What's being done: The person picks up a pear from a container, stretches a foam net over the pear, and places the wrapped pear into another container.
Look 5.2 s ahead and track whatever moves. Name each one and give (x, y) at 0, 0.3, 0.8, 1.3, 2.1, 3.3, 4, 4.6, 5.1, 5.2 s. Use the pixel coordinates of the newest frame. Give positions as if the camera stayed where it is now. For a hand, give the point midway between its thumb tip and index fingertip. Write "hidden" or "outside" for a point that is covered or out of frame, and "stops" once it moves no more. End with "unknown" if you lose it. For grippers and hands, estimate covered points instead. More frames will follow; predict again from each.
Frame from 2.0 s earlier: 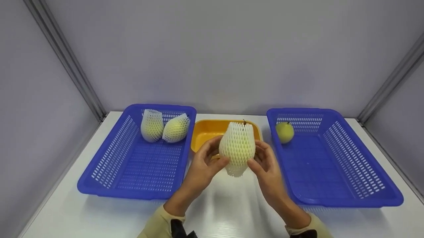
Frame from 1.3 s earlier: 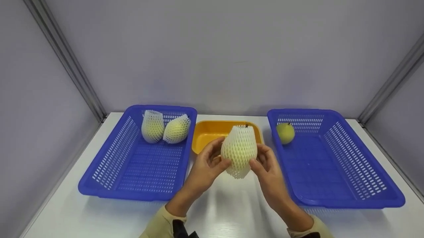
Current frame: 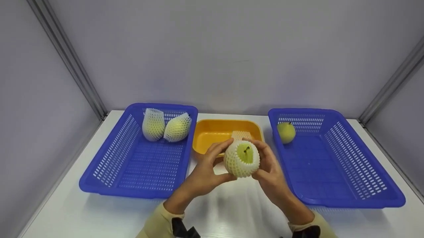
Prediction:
yellow pear in white foam net: (242, 159) (243, 162) (242, 158) (235, 154) (229, 155) (155, 130) (170, 142) (174, 145) stops
left hand: (236, 157) (238, 160) (237, 157) (234, 154) (230, 154) (157, 130) (170, 142) (174, 145) stops
right hand: (251, 156) (250, 160) (251, 155) (245, 152) (244, 150) (182, 189) stops

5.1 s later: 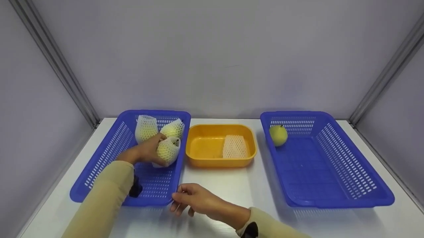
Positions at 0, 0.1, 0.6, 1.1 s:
left hand: (169, 151) (169, 151) (169, 144) (153, 121)
right hand: (175, 196) (175, 196) (191, 185) (228, 132)

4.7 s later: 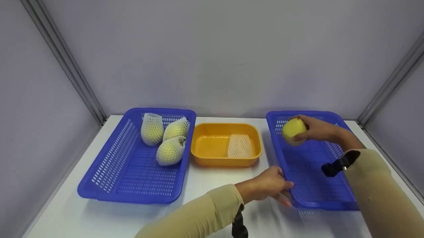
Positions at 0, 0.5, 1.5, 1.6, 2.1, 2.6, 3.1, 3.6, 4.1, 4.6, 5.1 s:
yellow-green pear: (294, 132) (292, 137) (259, 153) (258, 154) (247, 168) (235, 189) (232, 199) (231, 193) stops
left hand: (293, 183) (279, 173) (256, 150) (254, 150) (245, 164) (234, 186) (231, 196) (230, 191) (217, 173) (214, 160) (215, 160)
right hand: (290, 130) (287, 135) (261, 150) (260, 150) (253, 163) (239, 185) (236, 194) (236, 189) (237, 189) (242, 187) (244, 147)

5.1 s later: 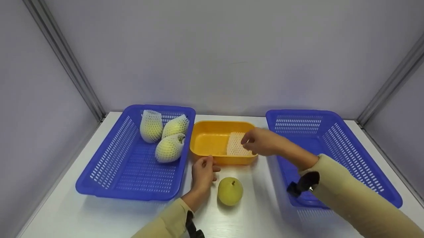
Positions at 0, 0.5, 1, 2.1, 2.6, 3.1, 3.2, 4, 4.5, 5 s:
white foam net sleeve: (237, 144) (237, 144) (235, 143) (235, 142) (238, 131) (242, 122) (238, 121) (233, 154) (224, 153) (228, 159)
left hand: (213, 157) (214, 157) (214, 157) (216, 157) (216, 156) (212, 154) (213, 151) (228, 144) (228, 148) (229, 151)
right hand: (243, 145) (245, 132) (238, 145) (240, 148) (245, 135) (247, 130) (243, 130) (233, 158) (236, 153) (237, 151)

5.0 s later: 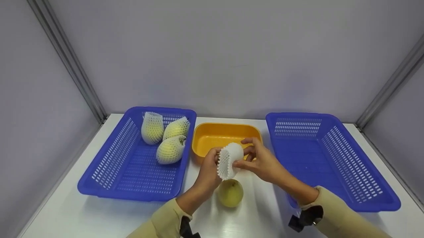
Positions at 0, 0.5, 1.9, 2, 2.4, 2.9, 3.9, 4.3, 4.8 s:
white foam net sleeve: (229, 160) (230, 153) (233, 191) (233, 190) (234, 188) (233, 186) (232, 188) (232, 188) (232, 191)
left hand: (230, 153) (223, 148) (223, 177) (222, 178) (222, 177) (232, 183) (229, 181) (231, 186) (229, 188)
right hand: (238, 152) (241, 160) (244, 185) (245, 186) (245, 180) (235, 185) (236, 185) (234, 188) (236, 193)

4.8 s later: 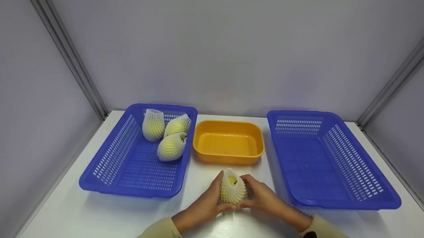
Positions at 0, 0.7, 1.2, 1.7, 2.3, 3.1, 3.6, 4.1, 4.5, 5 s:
yellow-green pear: (233, 190) (233, 188) (231, 185) (236, 165) (238, 158) (241, 156) (240, 155) (241, 155) stops
white foam net sleeve: (233, 188) (233, 186) (231, 185) (235, 165) (238, 158) (241, 156) (240, 155) stops
left hand: (229, 185) (235, 183) (231, 178) (232, 154) (237, 153) (232, 147) stops
right hand: (236, 190) (235, 184) (235, 180) (243, 160) (249, 155) (258, 152) (253, 154) (252, 154) (255, 153) (256, 152)

